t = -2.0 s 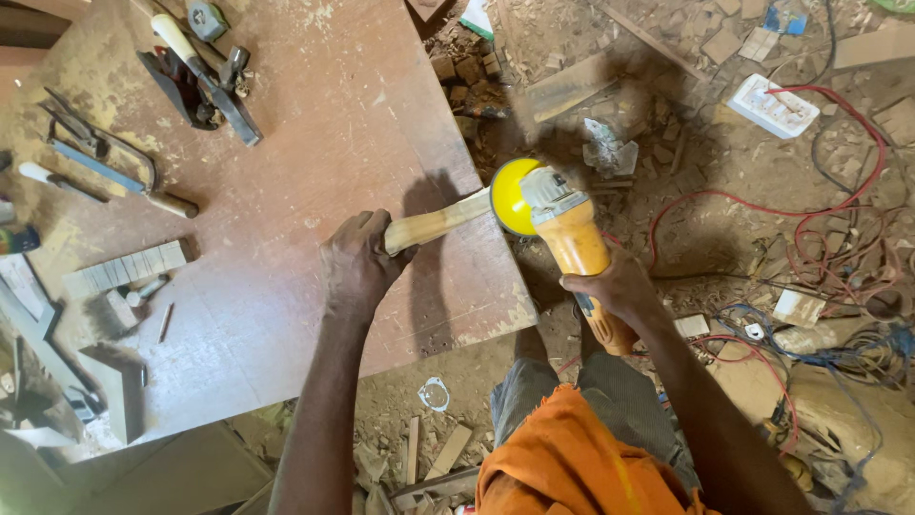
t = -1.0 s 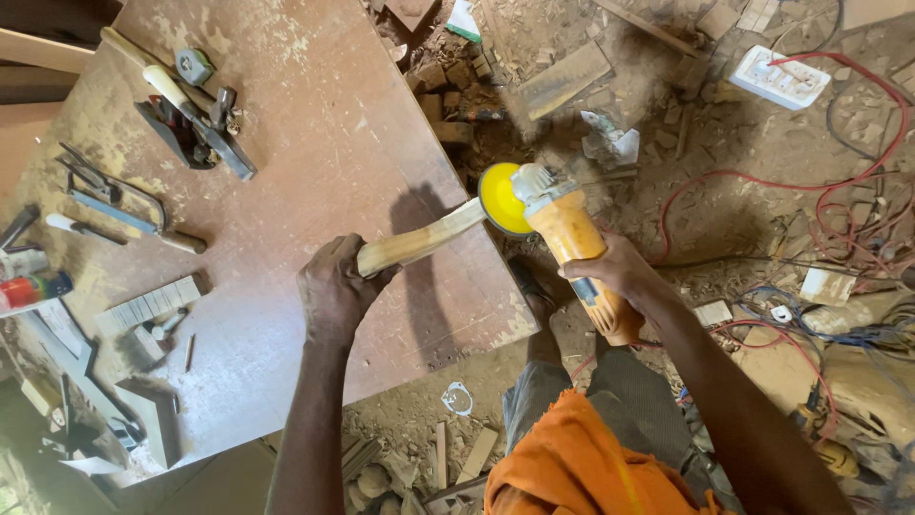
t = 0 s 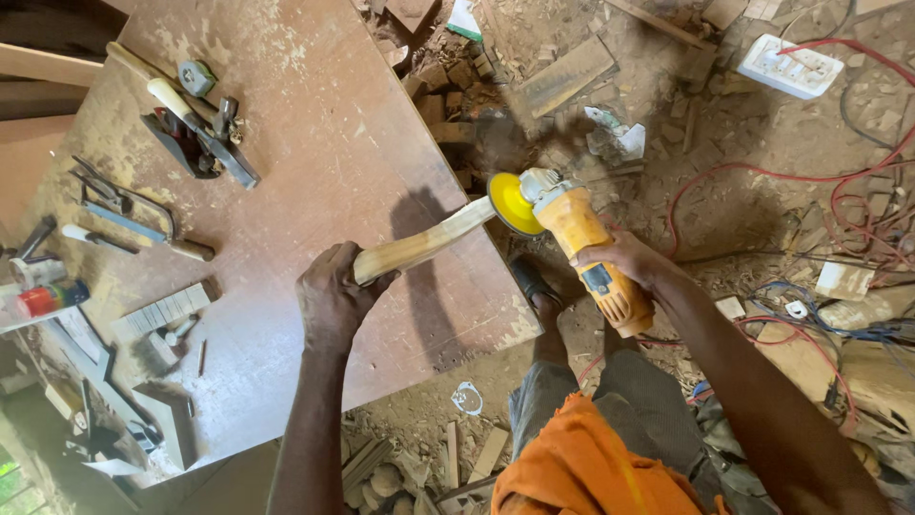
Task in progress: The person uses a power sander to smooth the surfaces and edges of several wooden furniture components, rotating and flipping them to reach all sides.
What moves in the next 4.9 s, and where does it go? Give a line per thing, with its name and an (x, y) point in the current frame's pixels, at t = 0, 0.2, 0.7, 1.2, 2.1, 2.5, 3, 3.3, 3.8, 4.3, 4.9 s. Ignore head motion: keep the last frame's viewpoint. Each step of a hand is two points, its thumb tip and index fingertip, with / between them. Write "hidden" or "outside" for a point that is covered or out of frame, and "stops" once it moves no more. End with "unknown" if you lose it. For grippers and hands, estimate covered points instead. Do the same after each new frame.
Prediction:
orange power sander with yellow disc: (576, 233) (586, 230) (577, 244) (589, 260) (588, 263) (569, 257) (557, 253) (566, 241) (563, 235) (522, 248) (563, 230)
curved L-shaped wooden piece: (427, 242) (428, 243) (429, 243) (429, 245) (426, 246) (421, 246) (417, 248) (418, 246) (416, 247) (408, 252) (417, 252)
right hand: (580, 264)/(577, 254) (586, 258)/(584, 256) (583, 268)/(580, 270) (595, 285)/(590, 291) (593, 296)/(589, 295) (573, 300)/(573, 283) (560, 299)/(580, 255) (567, 291)/(586, 248) (562, 284)/(589, 243) (523, 297)/(544, 250) (561, 276)/(582, 234)

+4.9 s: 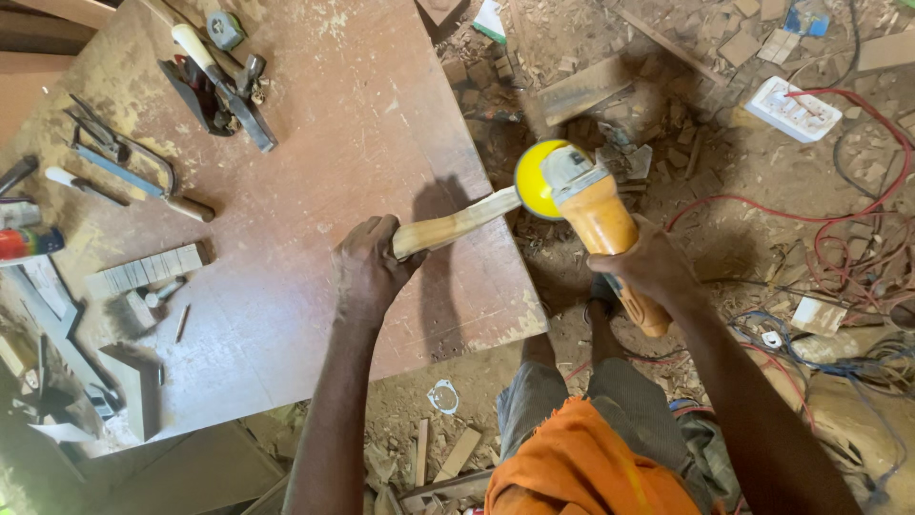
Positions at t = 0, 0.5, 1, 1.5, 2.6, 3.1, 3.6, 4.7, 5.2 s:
orange power sander with yellow disc: (598, 223) (582, 237) (612, 232) (735, 295) (674, 399) (664, 413) (563, 362) (448, 350) (451, 356)
curved L-shaped wooden piece: (455, 226) (451, 230) (458, 225) (422, 263) (408, 289) (377, 260) (394, 292) (390, 302) (394, 302)
left hand: (426, 251)/(397, 243) (423, 255)/(394, 244) (421, 256)/(395, 245) (391, 309)/(365, 304) (382, 277)/(367, 237) (371, 291)/(341, 273) (394, 347)/(365, 326) (393, 365)/(379, 351) (393, 364)/(378, 350)
right hand: (592, 268)/(613, 230) (582, 283)/(590, 259) (608, 265)/(615, 263) (727, 329)/(728, 322) (642, 421)/(648, 408) (628, 436)/(645, 423) (543, 402)/(564, 391) (447, 392)/(465, 351) (442, 397)/(466, 347)

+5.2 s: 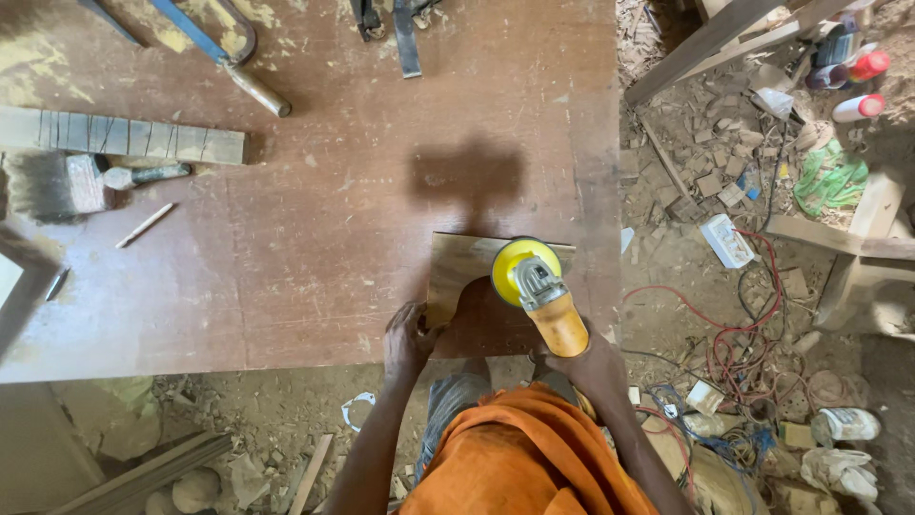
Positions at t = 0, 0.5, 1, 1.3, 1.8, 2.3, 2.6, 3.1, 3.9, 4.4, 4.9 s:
orange power sander with yellow disc: (558, 320) (618, 326) (583, 318) (529, 314) (583, 330) (632, 333) (576, 315) (524, 294) (628, 316) (528, 310) (568, 319)
curved L-shaped wooden piece: (472, 257) (476, 258) (476, 251) (465, 246) (476, 254) (477, 256) (476, 249) (454, 246) (478, 253) (463, 243) (477, 249)
left hand: (444, 324)/(427, 306) (446, 326)/(428, 308) (433, 312)/(426, 300) stops
right hand: (543, 359)/(571, 315) (603, 360)/(623, 337) (575, 356)/(592, 325) (527, 353)/(548, 311) (575, 364)/(596, 328) (616, 369)/(634, 352) (563, 354)/(583, 325) (522, 334)/(542, 285) (612, 350)/(633, 324) (532, 350)/(548, 289) (561, 354)/(581, 305)

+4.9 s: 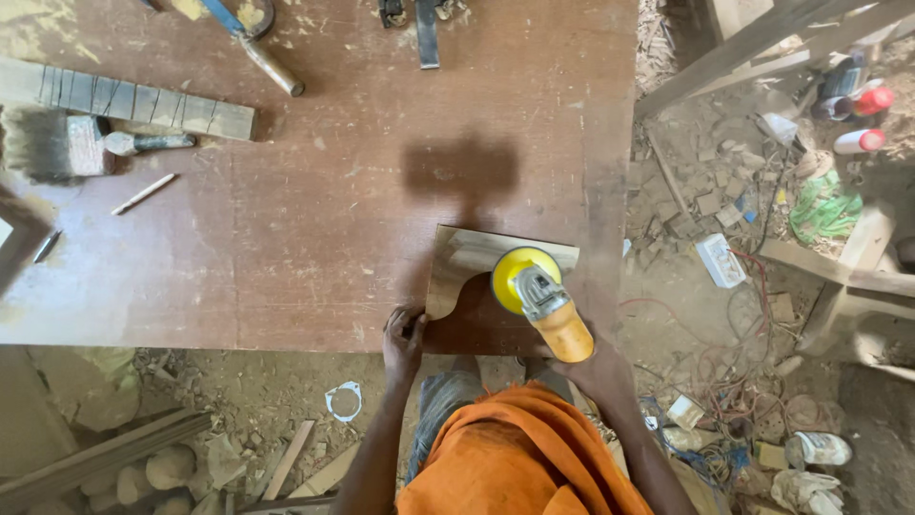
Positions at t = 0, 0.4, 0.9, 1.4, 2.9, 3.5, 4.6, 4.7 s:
orange power sander with yellow disc: (560, 329) (619, 338) (687, 389) (701, 427) (537, 297) (582, 292) (565, 328) (559, 330)
curved L-shaped wooden piece: (476, 252) (482, 255) (502, 251) (482, 256) (457, 249) (464, 253) stops
left hand: (424, 316)/(421, 310) (426, 316)/(424, 309) (486, 289)/(471, 241) (499, 229)/(447, 171) (388, 213)/(379, 200) stops
right hand: (551, 363)/(575, 316) (606, 372)/(624, 349) (657, 408)/(664, 405) (669, 446)/(678, 441) (525, 336)/(551, 286) (571, 330)/(589, 302) (556, 362)/(575, 327) (550, 364)/(566, 327)

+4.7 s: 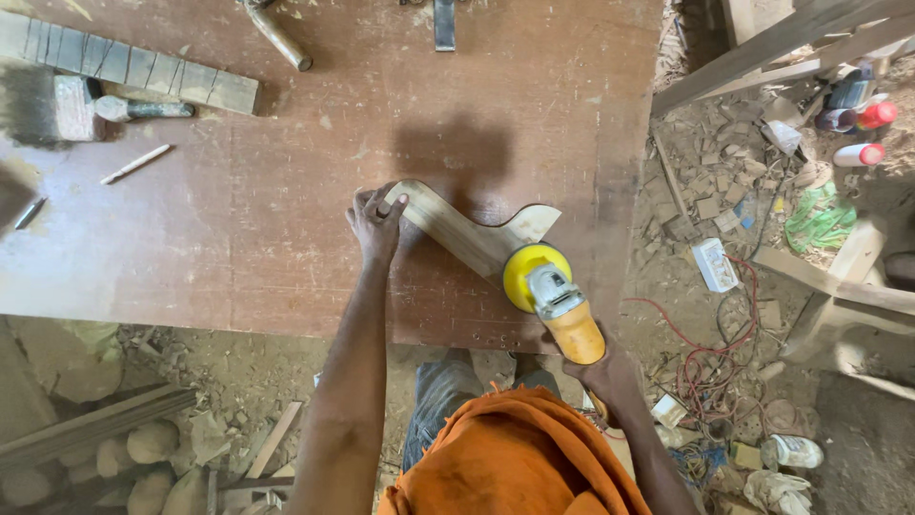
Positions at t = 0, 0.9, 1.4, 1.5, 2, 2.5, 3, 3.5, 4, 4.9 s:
orange power sander with yellow disc: (573, 329) (571, 338) (547, 335) (555, 332) (584, 307) (533, 334) (573, 287) (526, 317) (576, 279) (674, 379)
curved L-shaped wooden piece: (479, 248) (479, 245) (479, 243) (479, 242) (479, 246) (476, 243) (482, 246) (468, 235) (481, 242) (470, 230)
right hand: (563, 364)/(579, 327) (565, 374)/(591, 319) (545, 373)/(569, 332) (542, 374)/(575, 310) (572, 343)/(593, 309) (531, 363)/(550, 315) (557, 321)/(574, 286) (522, 355)/(544, 294) (562, 314)/(582, 282) (645, 402)/(656, 394)

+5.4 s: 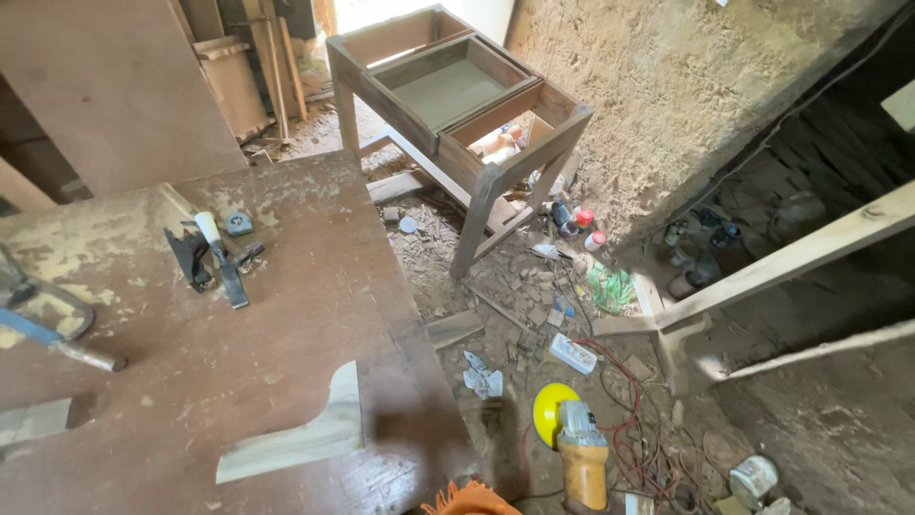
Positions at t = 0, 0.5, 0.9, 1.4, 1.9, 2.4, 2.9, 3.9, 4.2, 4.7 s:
orange power sander with yellow disc: (582, 461) (596, 437) (565, 432) (506, 451) (427, 472) (360, 446) (350, 438) outside (360, 500) (326, 495)
curved L-shaped wooden piece: (317, 436) (317, 436) (317, 436) (317, 436) (322, 442) (312, 462) (322, 459) (320, 453) (315, 456) (300, 464)
right hand: (560, 482)/(570, 473) (560, 455)/(567, 442) (552, 471)/(555, 451) (496, 488)/(507, 481) (411, 510)/(429, 493) (345, 488)/(373, 454) (338, 479)/(363, 447) outside outside/(377, 502) outside/(345, 490)

